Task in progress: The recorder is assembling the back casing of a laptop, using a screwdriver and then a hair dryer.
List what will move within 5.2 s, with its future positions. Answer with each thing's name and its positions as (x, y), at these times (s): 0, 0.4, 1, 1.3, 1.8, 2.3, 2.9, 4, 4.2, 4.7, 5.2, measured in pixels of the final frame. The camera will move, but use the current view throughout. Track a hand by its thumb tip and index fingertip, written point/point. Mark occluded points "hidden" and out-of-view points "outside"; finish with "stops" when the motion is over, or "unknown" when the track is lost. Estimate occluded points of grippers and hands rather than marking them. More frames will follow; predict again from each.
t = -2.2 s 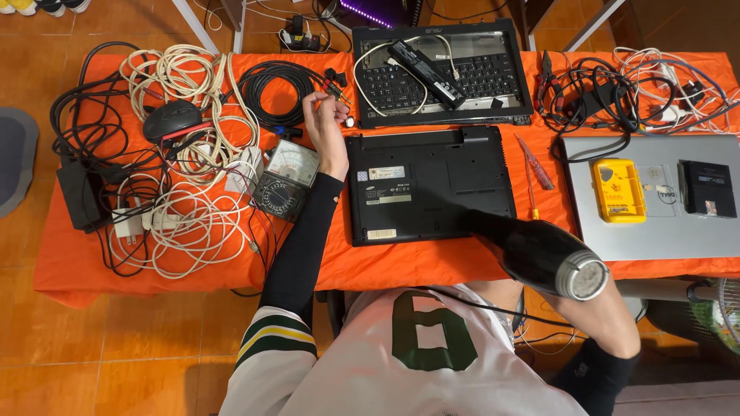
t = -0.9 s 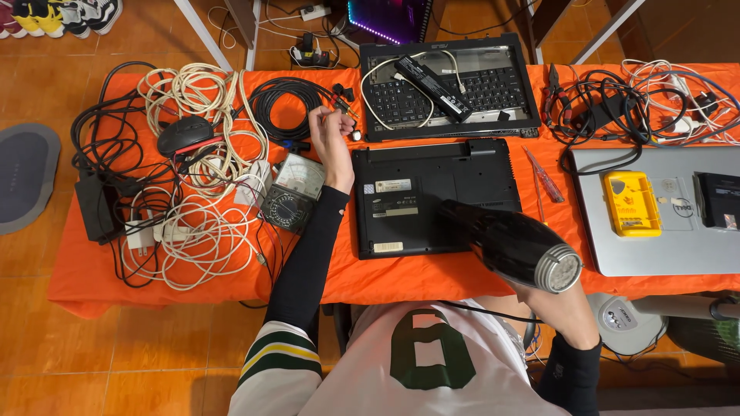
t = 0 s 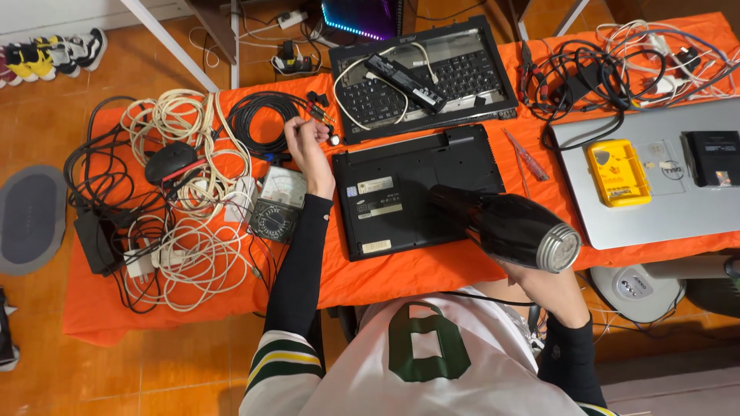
black hair dryer: (511, 226) (531, 228) (523, 228) (515, 227) (509, 229) (511, 218) (512, 231) (489, 235) (484, 236) (491, 236) (493, 236)
left hand: (308, 123)/(308, 124) (310, 125)/(310, 127) (311, 125)/(310, 126) (312, 125)/(312, 125) (315, 126)/(314, 126) (316, 126)/(316, 126) (319, 129)/(317, 127) stops
right hand: (496, 253)/(493, 239) (504, 257)/(510, 253) (500, 261)/(503, 260) (491, 258)/(499, 262) (488, 257)/(496, 258) (485, 253)/(489, 257) (486, 256)/(491, 262) (471, 264)/(472, 259) (474, 270)/(469, 263) (470, 263)/(472, 261) (481, 268)/(465, 257)

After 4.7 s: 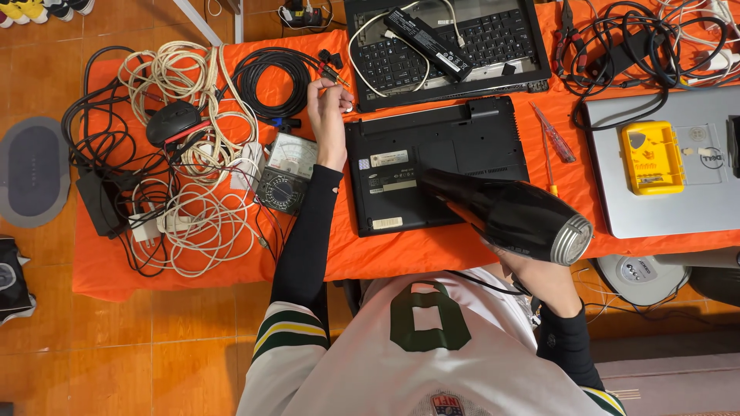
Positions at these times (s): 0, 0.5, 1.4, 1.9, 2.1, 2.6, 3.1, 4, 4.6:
black hair dryer: (515, 216) (516, 216) (514, 216) (513, 215) (514, 215) (514, 215) (514, 215) (506, 212) (496, 203)
right hand: (488, 243)/(491, 241) (498, 249)/(483, 236) (494, 247)/(482, 235) (492, 247)/(483, 237) (493, 247)/(482, 237) (496, 249)/(481, 236) (497, 248)/(481, 234) (490, 247)/(477, 234) (482, 240)/(476, 226)

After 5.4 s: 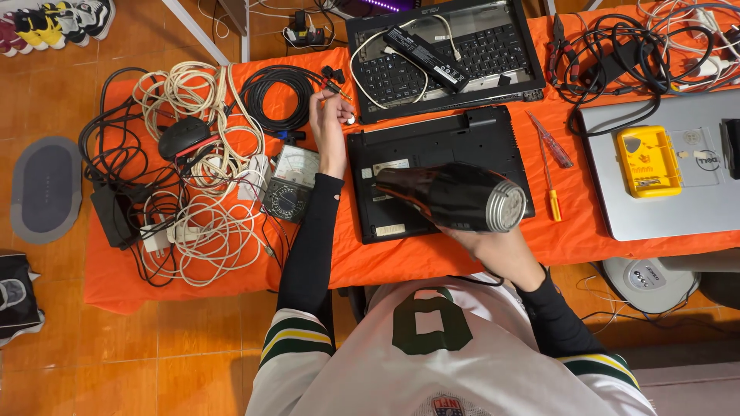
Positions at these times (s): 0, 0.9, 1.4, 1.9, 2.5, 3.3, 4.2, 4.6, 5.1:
black hair dryer: (456, 195) (551, 205) (591, 207) (611, 209) (638, 212) (625, 210) (628, 205) (615, 200) (590, 172)
right hand: (445, 229)/(441, 208) (520, 233)/(525, 243) (553, 231)/(561, 242) (571, 236)/(578, 242) (590, 237)/(600, 245) (584, 241)/(595, 251) (585, 233)/(594, 243) (574, 227)/(585, 234) (556, 201)/(563, 208)

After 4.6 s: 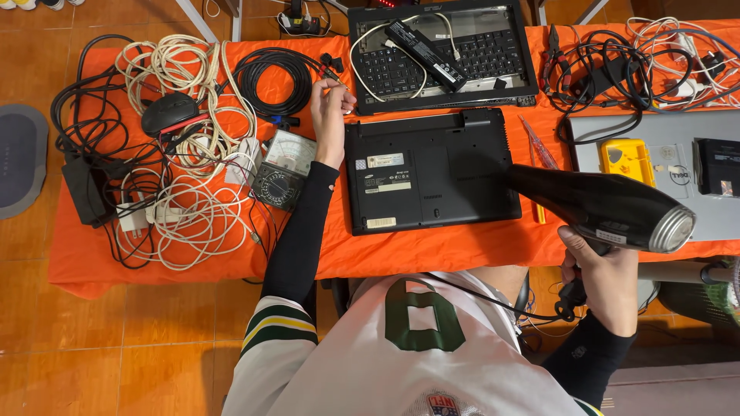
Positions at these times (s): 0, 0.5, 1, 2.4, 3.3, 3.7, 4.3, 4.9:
black hair dryer: (602, 207) (583, 179) (523, 141) (291, 34) (277, 48) stops
black laptop battery: (425, 54) (425, 54) (425, 54) (425, 54) (416, 61) (416, 59) (402, 65) (388, 97)
left hand: (340, 88)/(340, 87) (341, 88)/(341, 87) (341, 88)/(341, 87) (308, 94)/(302, 95) (343, 104)/(340, 104) (346, 103)/(345, 103) (350, 104)/(345, 97) (353, 87)/(346, 78)
right hand: (561, 231)/(570, 239) (546, 206)/(552, 213) (493, 173)/(501, 187) (294, 46)/(297, 66) (418, 86)/(432, 53) (424, 89)/(434, 57) (424, 94)/(424, 66) (415, 105)/(413, 77)

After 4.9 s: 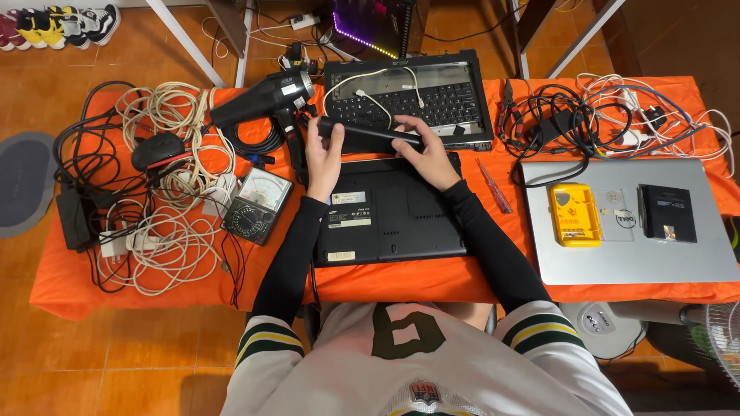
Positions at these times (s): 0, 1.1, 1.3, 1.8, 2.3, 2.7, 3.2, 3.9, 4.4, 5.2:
black laptop battery: (370, 136) (380, 150) (379, 149) (384, 157) (388, 162) (389, 165) stops
left hand: (340, 126)/(335, 118) (348, 141)/(342, 145) (346, 140)/(343, 144) (354, 147)/(348, 151) (358, 152)/(352, 153) (360, 157)/(352, 160) (356, 155)/(352, 157) (364, 159)/(363, 160) stops
right hand: (396, 143)/(394, 118) (403, 151)/(401, 137) (403, 153)/(401, 139) (411, 164)/(410, 148) (411, 174)/(410, 147) (413, 174)/(413, 150) (413, 173)/(413, 152) (412, 173)/(413, 155) stops

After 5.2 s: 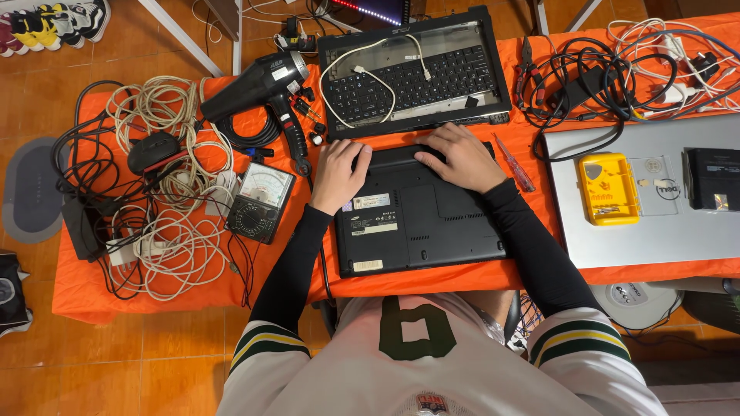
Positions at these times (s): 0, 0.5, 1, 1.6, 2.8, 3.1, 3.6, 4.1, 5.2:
left hand: (368, 149)/(364, 152) (368, 150)/(366, 151) (368, 151)/(365, 152) (369, 151)/(364, 153) (369, 150)/(363, 159) (370, 150)/(363, 158) (369, 150)/(363, 158) (368, 149)/(366, 160) (351, 140)/(359, 150)
right hand: (417, 158)/(419, 140) (417, 158)/(420, 141) (418, 158)/(420, 143) (417, 159)/(421, 146) (418, 158)/(424, 149) (418, 158)/(424, 150) (419, 158)/(424, 149) (419, 158)/(424, 150) (424, 132)/(423, 137)

